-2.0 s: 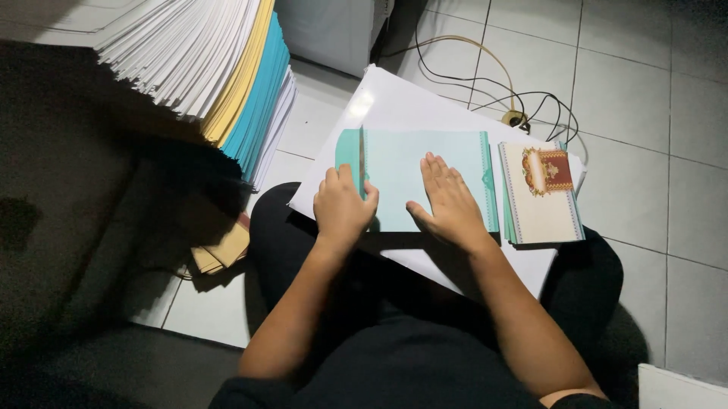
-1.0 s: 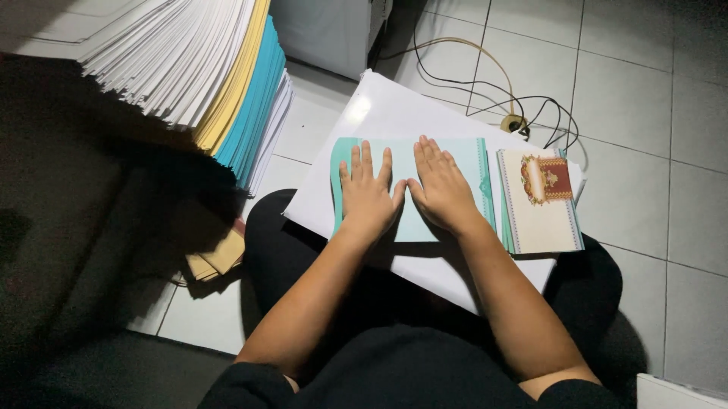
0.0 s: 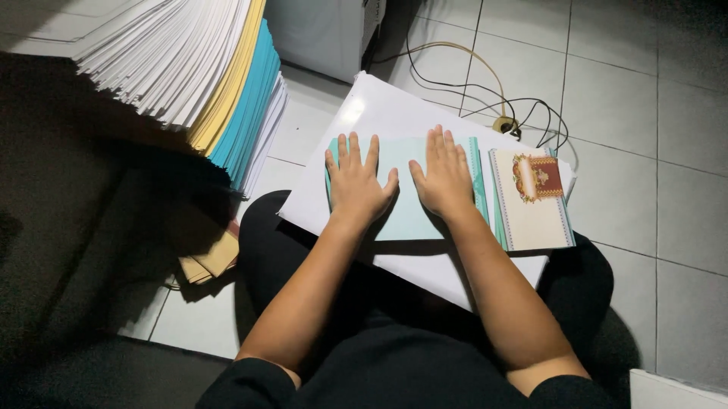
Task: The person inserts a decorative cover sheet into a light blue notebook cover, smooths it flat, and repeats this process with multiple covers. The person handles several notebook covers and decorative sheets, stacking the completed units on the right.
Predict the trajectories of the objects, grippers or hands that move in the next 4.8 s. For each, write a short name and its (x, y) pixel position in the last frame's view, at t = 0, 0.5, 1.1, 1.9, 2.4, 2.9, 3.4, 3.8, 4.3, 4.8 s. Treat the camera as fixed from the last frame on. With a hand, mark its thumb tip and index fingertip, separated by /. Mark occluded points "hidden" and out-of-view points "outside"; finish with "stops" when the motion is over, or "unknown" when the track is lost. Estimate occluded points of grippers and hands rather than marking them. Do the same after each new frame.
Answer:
right hand: (410, 162)/(431, 134) (404, 204)/(416, 170) (429, 195)/(446, 163) (437, 191)/(463, 164) (400, 177)/(406, 145) (401, 177)/(406, 145) (401, 177)/(408, 147) (429, 201)/(460, 171) (409, 214)/(418, 178) (433, 196)/(435, 166)

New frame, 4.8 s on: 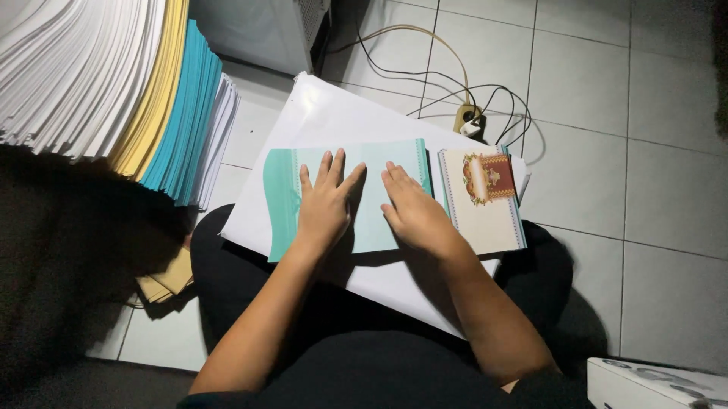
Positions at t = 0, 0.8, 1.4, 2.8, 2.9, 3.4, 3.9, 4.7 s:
light blue folding card with ornate cream cover: (482, 201) (482, 201) (489, 202) (363, 198) (364, 198) (366, 198) (363, 198) (356, 199)
left hand: (343, 194)/(363, 165) (347, 196)/(358, 168) (348, 195)/(357, 168) (300, 195)/(299, 205) (302, 202)/(298, 207) (304, 201)/(298, 202) (306, 201)/(296, 198) (292, 204)/(288, 185)
right hand: (381, 207)/(383, 174) (444, 227)/(476, 202) (480, 216)/(481, 218) (409, 213)/(416, 209) (415, 212)/(423, 212) (423, 208)/(431, 211) (344, 216)/(354, 177) (345, 218)/(355, 176)

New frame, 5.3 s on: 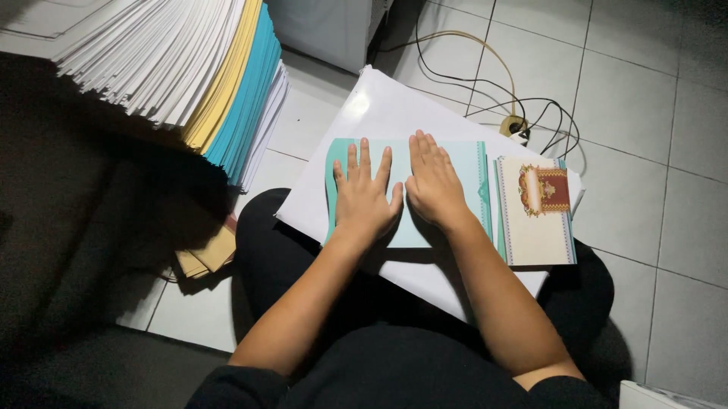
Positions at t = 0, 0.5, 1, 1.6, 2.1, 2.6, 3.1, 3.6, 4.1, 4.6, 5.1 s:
left hand: (401, 186)/(387, 151) (399, 181)/(377, 146) (397, 181)/(375, 147) (399, 181)/(373, 146) (400, 180)/(374, 146) (400, 182)/(378, 147) (399, 180)/(373, 146) (399, 181)/(374, 147) (403, 182)/(379, 147) (398, 194)/(382, 161) (406, 201)/(390, 164)
right hand: (412, 179)/(413, 140) (432, 214)/(451, 182) (410, 160)/(424, 130) (405, 205)/(412, 170) (444, 195)/(471, 166) (410, 163)/(422, 130) (426, 226)/(449, 195) (417, 193)/(428, 159) (416, 218)/(423, 183) (411, 187)/(418, 153) (411, 188)/(418, 153)

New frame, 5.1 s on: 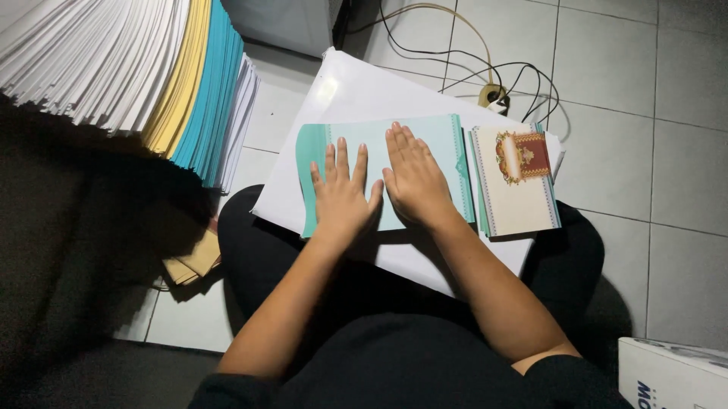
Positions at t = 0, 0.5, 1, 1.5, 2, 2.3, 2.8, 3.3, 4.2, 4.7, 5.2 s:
light blue folding card with ornate cream cover: (516, 180) (516, 180) (516, 180) (516, 180) (519, 180) (528, 168) (427, 169) (378, 172) (394, 177) (397, 176) (386, 178)
left hand: (381, 184)/(361, 148) (365, 173)/(348, 140) (368, 170)/(337, 138) (402, 176)/(397, 146) (403, 175)/(400, 145) (395, 176)/(395, 149) (385, 176)/(394, 177) (375, 174)/(377, 175) (340, 179)/(336, 183) (340, 179)/(333, 177) (308, 194)/(288, 162)
right hand: (385, 170)/(388, 133) (393, 173)/(388, 137) (385, 167)/(382, 132) (490, 196)/(508, 174) (482, 189)/(497, 184) (541, 182)/(539, 193) (472, 179)/(463, 189) (367, 213)/(402, 160) (412, 175)/(421, 160) (388, 186)/(392, 149) (402, 183)/(392, 149)

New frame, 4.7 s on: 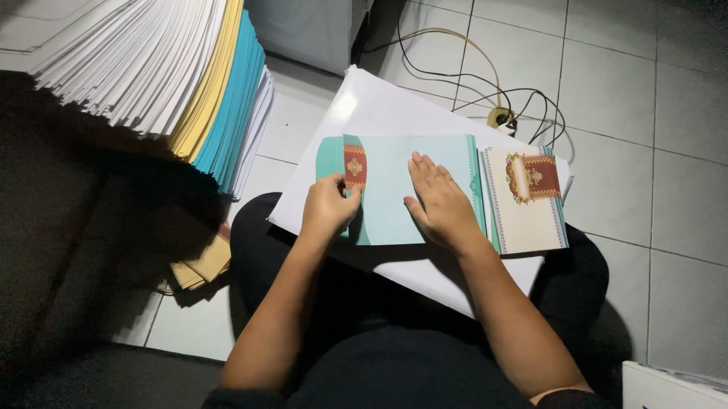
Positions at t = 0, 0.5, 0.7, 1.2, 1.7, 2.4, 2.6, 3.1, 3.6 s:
left hand: (357, 190)/(349, 188) (327, 203)/(310, 171) (338, 204)/(342, 186) (372, 171)/(343, 146) (375, 174)/(353, 145) (381, 168)/(358, 140) (389, 206)/(374, 174) (379, 157)/(349, 132) (343, 178)/(306, 152)
right hand: (404, 199)/(409, 164) (416, 197)/(408, 164) (417, 198)/(408, 164) (414, 205)/(409, 172) (402, 163)/(409, 132) (391, 168)/(395, 135) (388, 162)/(392, 132) (399, 219)/(402, 182) (463, 183)/(485, 159)

